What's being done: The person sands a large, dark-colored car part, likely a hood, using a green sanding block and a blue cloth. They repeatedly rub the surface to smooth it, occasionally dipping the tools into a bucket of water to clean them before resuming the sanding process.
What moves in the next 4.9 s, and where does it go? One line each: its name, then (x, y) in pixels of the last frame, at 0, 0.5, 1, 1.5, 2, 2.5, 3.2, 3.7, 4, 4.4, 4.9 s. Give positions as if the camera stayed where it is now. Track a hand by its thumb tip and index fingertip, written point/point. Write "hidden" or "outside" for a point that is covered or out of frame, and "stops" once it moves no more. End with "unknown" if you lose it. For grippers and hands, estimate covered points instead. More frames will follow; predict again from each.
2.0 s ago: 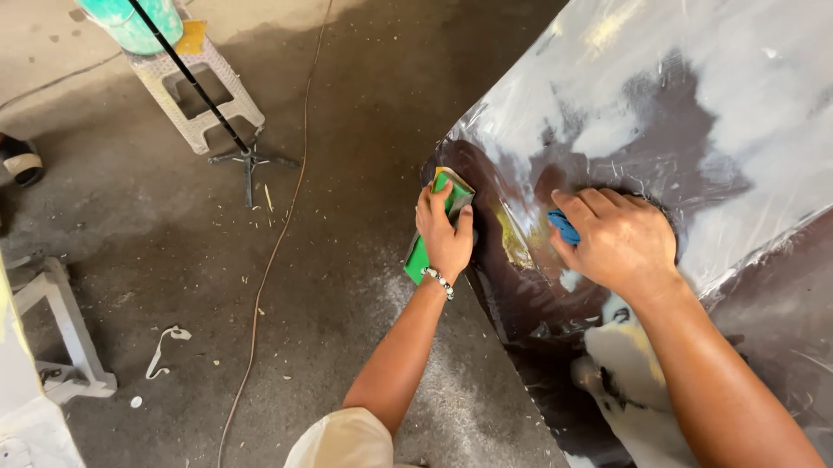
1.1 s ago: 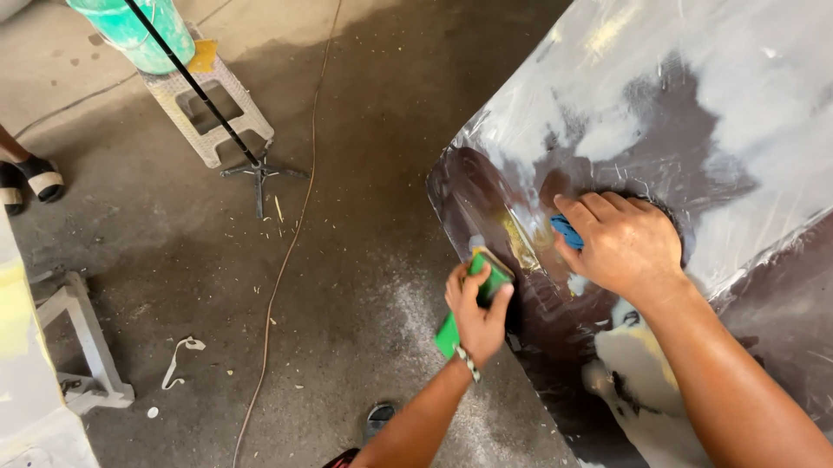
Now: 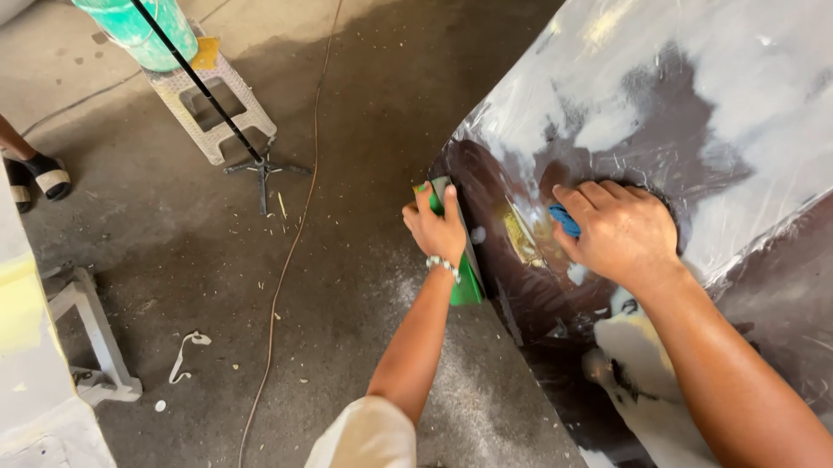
green sanding block with sandpaper: (452, 242) (463, 261) (481, 282) (498, 293) (486, 274) (481, 264) (451, 240) (469, 255) (460, 228) (459, 222) (450, 217)
blue cloth: (565, 220) (558, 224) (561, 226) (560, 229) stops
left hand: (452, 191)/(427, 185) (473, 209)/(443, 198) (491, 233)/(464, 219) (509, 242)/(481, 226) (497, 223)/(468, 209) (494, 217)/(466, 202) (450, 187)/(423, 183) (478, 206)/(450, 195) (467, 187)/(442, 177) (466, 177)/(440, 168) (447, 163)/(424, 160)
right hand: (560, 222)/(561, 194) (556, 223)/(559, 196) (555, 223)/(558, 196) (555, 227)/(559, 201) (551, 231)/(556, 207) stops

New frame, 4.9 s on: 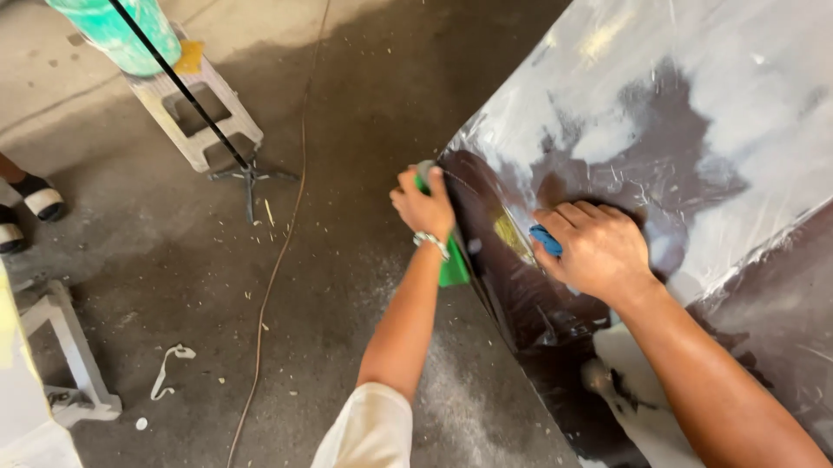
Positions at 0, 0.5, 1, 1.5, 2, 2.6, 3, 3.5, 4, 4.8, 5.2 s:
green sanding block with sandpaper: (441, 225) (470, 284) (503, 420) outside (647, 373) (648, 377) (651, 380) (645, 386) (640, 384) (641, 391) (656, 408)
blue cloth: (545, 241) (548, 240) (509, 417) outside (688, 409) (689, 417) (690, 421) (683, 423) (678, 424) (683, 427) (690, 456)
left hand: (436, 171)/(413, 168) (481, 237)/(441, 223) (475, 342)/(454, 336) (537, 404)/(515, 355) (533, 269)/(491, 229) (514, 248)/(475, 216) (552, 321)/(517, 272) (555, 295)/(535, 249) (519, 191)/(485, 157) (535, 232)/(492, 197) (573, 330)/(543, 277)
right hand: (537, 241)/(542, 220) (538, 236)/(541, 216) (503, 427)/(510, 394) outside (651, 397)/(693, 383) (652, 401)/(687, 387) (652, 400)/(689, 391) (647, 405)/(683, 395) (640, 405)/(675, 393) (646, 409)/(684, 398) (652, 432)/(692, 431)

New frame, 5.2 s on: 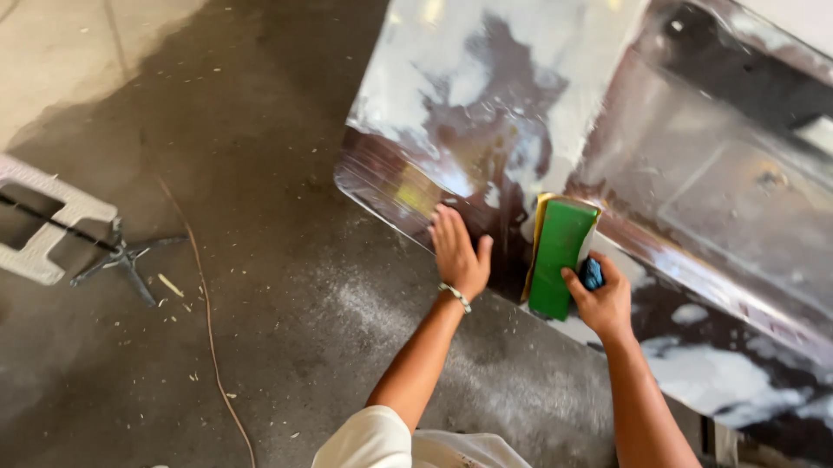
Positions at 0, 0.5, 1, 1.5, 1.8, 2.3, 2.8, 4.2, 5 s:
green sanding block with sandpaper: (561, 256) (656, 272) (686, 291) (682, 294) (678, 294) (684, 295) (759, 296) (780, 291) outside
blue cloth: (592, 273) (685, 300) (726, 313) (721, 309) (717, 309) (721, 315) (800, 321) (821, 314) outside
left hand: (487, 236)/(448, 208) (571, 294)/(534, 256) (579, 270)/(528, 257) (539, 271)/(486, 271) (569, 298)/(519, 288) (624, 342)/(572, 315) (642, 325)/(588, 312) (712, 345)/(657, 326) (746, 350)/(687, 309)
right hand: (565, 272)/(587, 257) (655, 288)/(674, 279) (696, 312)/(715, 291) (693, 313)/(701, 290) (689, 312)/(704, 289) (692, 313)/(707, 294) (768, 318)/(777, 301) (791, 310)/(796, 297) outside

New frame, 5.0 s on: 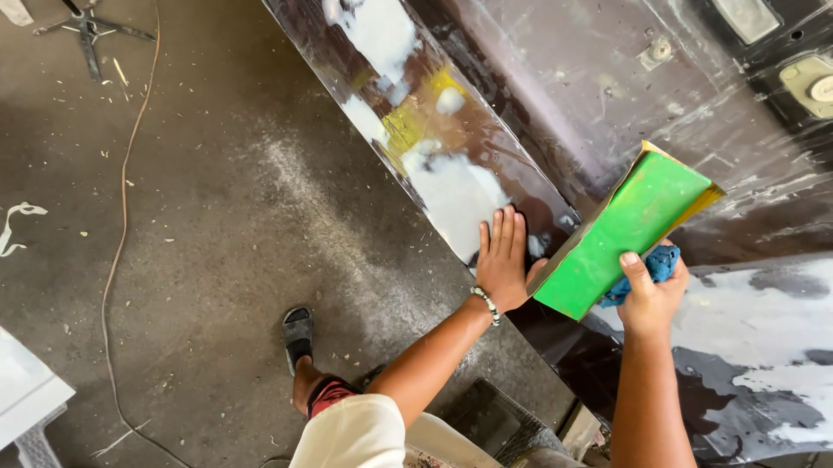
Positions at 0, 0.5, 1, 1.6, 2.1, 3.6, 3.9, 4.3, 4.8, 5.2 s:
green sanding block with sandpaper: (623, 233) (622, 228) (623, 223) (628, 228) (625, 229) (590, 247) (547, 301) (542, 347) (585, 438) outside
blue cloth: (653, 268) (653, 264) (653, 260) (660, 265) (658, 267) (616, 281) (565, 336) (553, 395) (579, 467) outside
left hand: (545, 264)/(518, 220) (501, 289)/(469, 254) (485, 263)/(445, 234) (481, 269)/(444, 241) (481, 264)/(442, 237) (481, 194)/(458, 148) (478, 197)/(453, 152) (530, 347)/(544, 306) (599, 467)/(604, 407) outside
right hand: (626, 254)/(635, 246) (626, 252)/(633, 247) (626, 248)/(634, 245) (632, 253)/(639, 246) (629, 254)/(636, 249) (594, 261)/(606, 258) (550, 317)/(556, 317) (539, 371)/(555, 373) (570, 451)/outside outside

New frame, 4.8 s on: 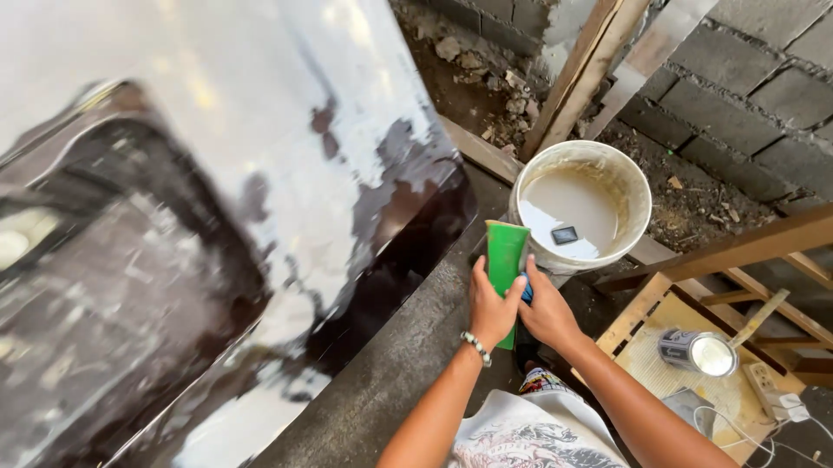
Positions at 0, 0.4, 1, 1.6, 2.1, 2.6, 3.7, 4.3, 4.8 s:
green sanding block with sandpaper: (504, 279) (560, 261) (557, 256) (525, 276) (540, 249) (546, 241) (558, 250) (551, 280) (593, 296)
blue cloth: (527, 289) (595, 270) (599, 235) (580, 195) (578, 214) (574, 241) (586, 255) (600, 263) (621, 213)
left hand: (524, 280)/(481, 256) (573, 237)/(551, 239) (580, 240)/(554, 247) (551, 253)/(551, 252) (561, 225)/(564, 240) (557, 218)/(559, 235) (569, 229)/(559, 239) (559, 249)/(534, 261) (580, 245)/(599, 238)
right hand: (514, 295)/(532, 253) (589, 272)/(590, 246) (585, 236)/(610, 233) (576, 193)/(571, 196) (580, 196)/(572, 218) (568, 222)/(566, 221) (567, 247)/(580, 226) (589, 241)/(589, 247) (606, 218)/(615, 205)

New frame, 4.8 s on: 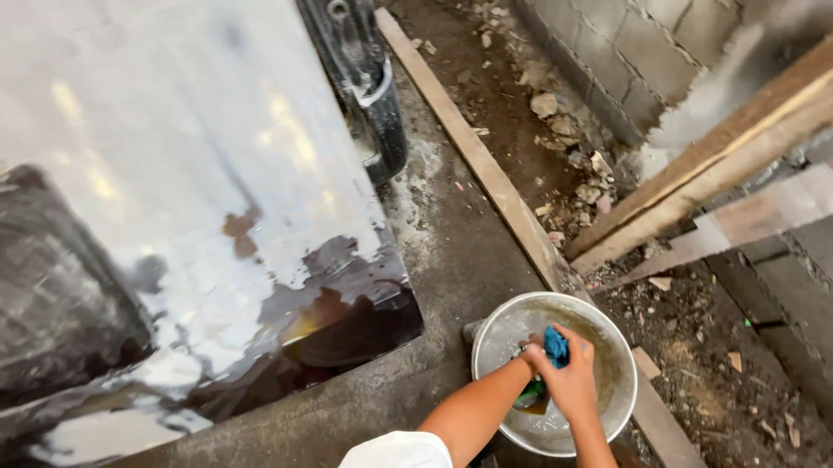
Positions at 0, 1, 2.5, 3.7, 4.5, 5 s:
green sanding block with sandpaper: (531, 393) (562, 373) (205, 392) (165, 412) (164, 405) (168, 423)
blue cloth: (556, 346) (600, 338) (285, 334) (122, 376) stops
left hand: (540, 336)/(564, 336) (598, 338)/(579, 329) (232, 376)/(185, 385) (159, 385)/(115, 408) (109, 387)/(83, 408) (148, 389)/(111, 401)
right hand: (537, 345)/(557, 333) (605, 317)/(590, 317) (301, 331)/(259, 323) (132, 367)/(92, 380) stops

